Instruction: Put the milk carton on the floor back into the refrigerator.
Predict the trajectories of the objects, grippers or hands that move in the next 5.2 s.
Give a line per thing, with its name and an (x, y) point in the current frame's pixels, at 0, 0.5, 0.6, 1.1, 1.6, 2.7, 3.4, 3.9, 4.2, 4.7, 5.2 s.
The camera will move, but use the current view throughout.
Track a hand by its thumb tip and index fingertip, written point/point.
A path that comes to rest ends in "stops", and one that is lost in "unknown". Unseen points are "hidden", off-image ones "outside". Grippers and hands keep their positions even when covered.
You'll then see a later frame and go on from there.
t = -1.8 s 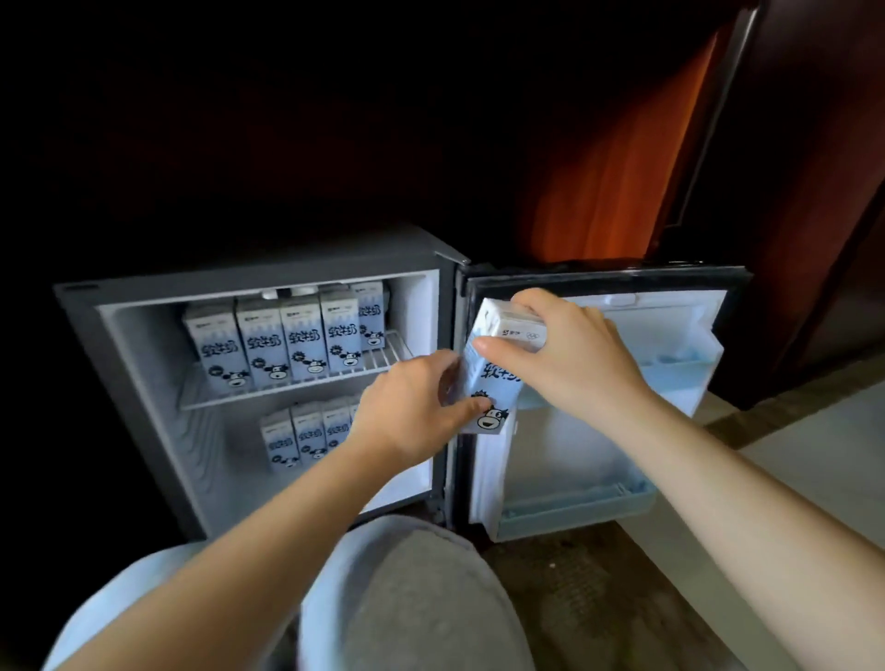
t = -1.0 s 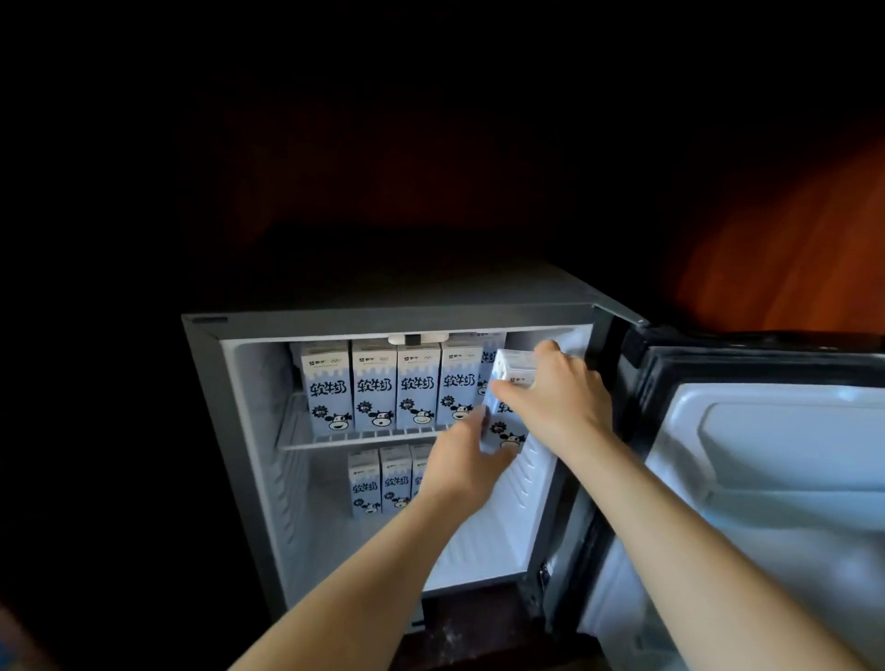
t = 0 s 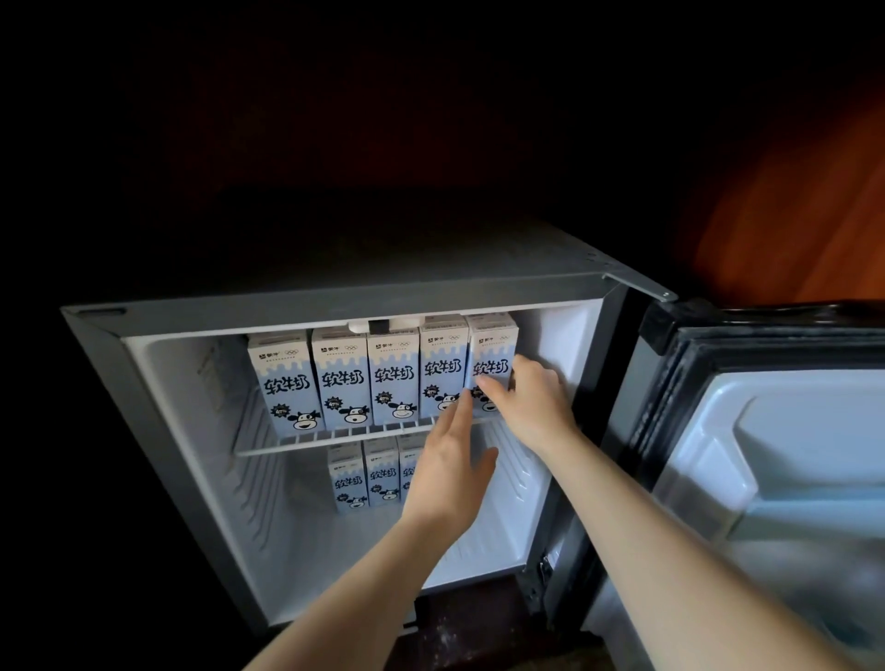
left hand: (491, 438)/(467, 376) (479, 434)/(469, 378) (477, 434)/(469, 378) (474, 448)/(462, 450) (691, 553)/(649, 522) outside outside outside outside outside outside
right hand: (479, 371)/(497, 375) (488, 382)/(489, 380) (485, 382)/(487, 382) (501, 412)/(521, 434) (735, 543)/(721, 515) outside outside outside outside outside outside

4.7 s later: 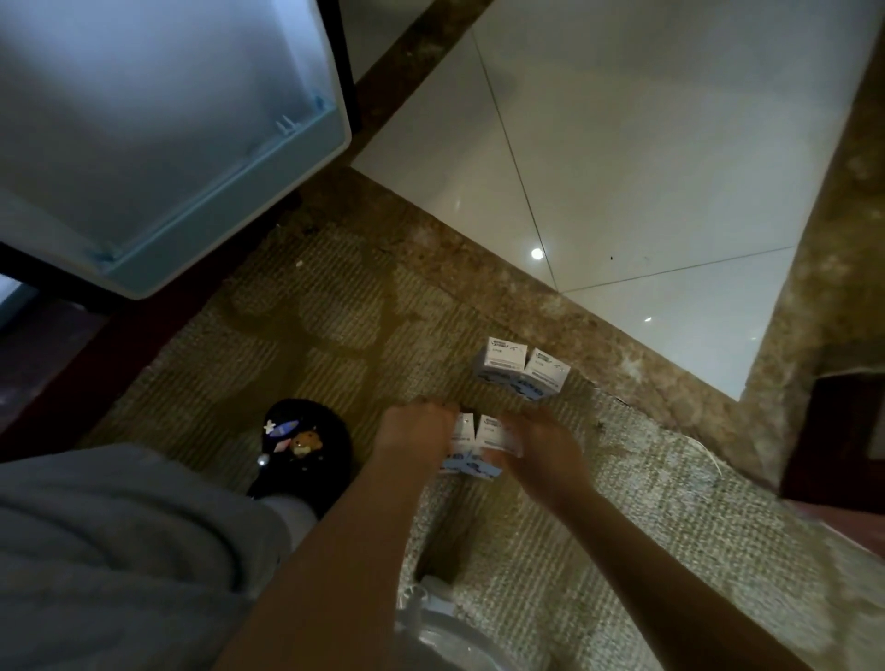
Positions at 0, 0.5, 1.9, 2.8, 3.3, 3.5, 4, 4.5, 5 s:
blue and white milk carton: (458, 443) (396, 398) hidden outside outside outside outside outside outside
blue and white milk carton: (491, 445) (469, 386) hidden outside outside outside outside outside outside
left hand: (446, 433)/(449, 405) (427, 363)/(425, 335) unknown
right hand: (484, 448)/(494, 411) (454, 372)/(461, 336) unknown

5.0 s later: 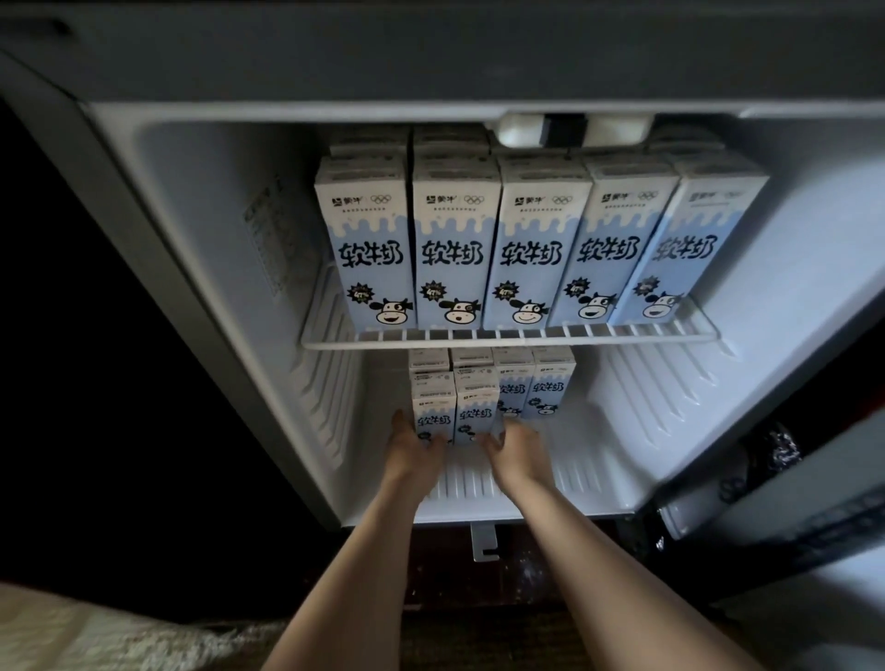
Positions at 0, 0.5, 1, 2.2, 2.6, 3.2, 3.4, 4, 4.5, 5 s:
left hand: (439, 433)/(416, 410) (461, 465)/(454, 487) (842, 641)/(722, 585) outside outside outside outside outside unknown
right hand: (481, 429)/(492, 447) (517, 468)/(545, 489) outside/(870, 564) outside outside outside outside outside unknown

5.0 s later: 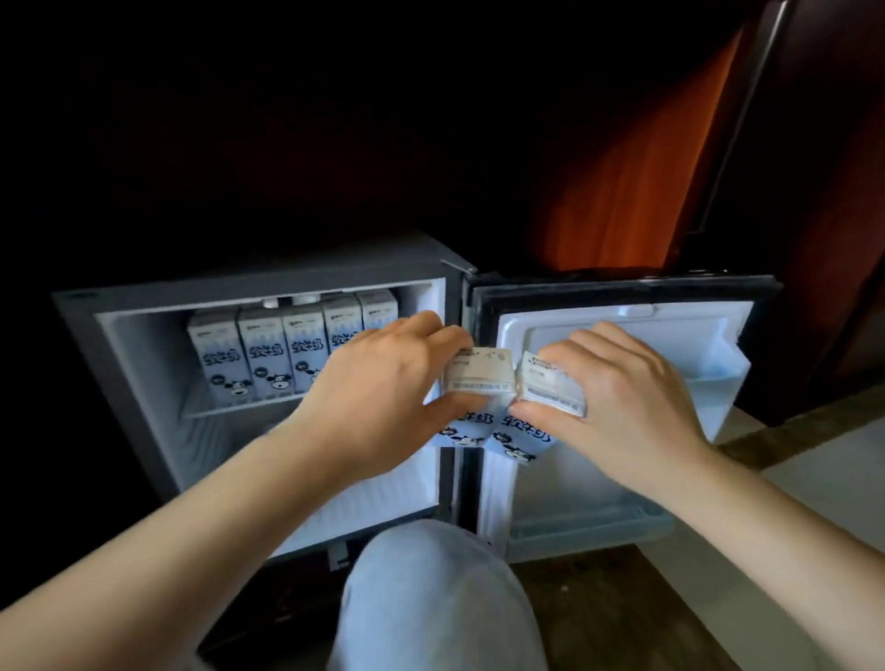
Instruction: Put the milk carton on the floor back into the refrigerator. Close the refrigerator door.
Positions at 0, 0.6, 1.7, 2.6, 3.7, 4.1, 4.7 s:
blue and white milk carton: (473, 394) (307, 440) (321, 486) (351, 467) (346, 447) (351, 452) (351, 452)
blue and white milk carton: (536, 405) (345, 429) (348, 479) (381, 459) (375, 440) stops
left hand: (491, 391)/(481, 343) (308, 429)/(300, 409) (318, 483)/(313, 461) (348, 479)/(349, 483) (337, 471)/(344, 478) (331, 479)/(327, 500) (283, 448)/(272, 458)
right hand: (515, 403)/(543, 375) (317, 422)/(341, 394) (352, 478)/(337, 452) (363, 476)/(388, 465) (357, 455)/(384, 456) (352, 460)/(374, 467) (334, 430)/(354, 427)

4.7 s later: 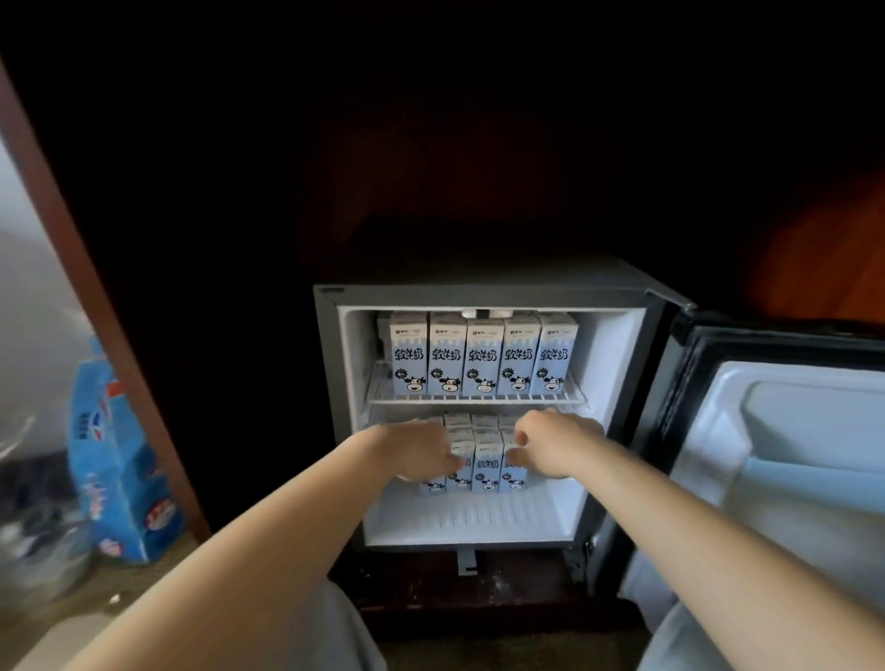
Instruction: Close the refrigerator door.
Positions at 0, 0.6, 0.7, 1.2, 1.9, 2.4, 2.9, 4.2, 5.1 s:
mini refrigerator door: (781, 484) (781, 484) (781, 484) (800, 497) (804, 542) (800, 625) (685, 597) (487, 462) (490, 454)
left hand: (464, 455)/(447, 460) (683, 398)/(639, 394) (742, 402)/(691, 395) outside/(871, 303) outside/(862, 329) (863, 431)/(824, 350) (695, 451)/(650, 424) (392, 355)/(348, 288) (422, 293)/(418, 272)
right hand: (509, 447)/(524, 447) (747, 396)/(753, 394) (821, 401)/(824, 396) outside outside outside (884, 472)/(825, 458) (466, 355)/(491, 295) (501, 280)/(500, 278)

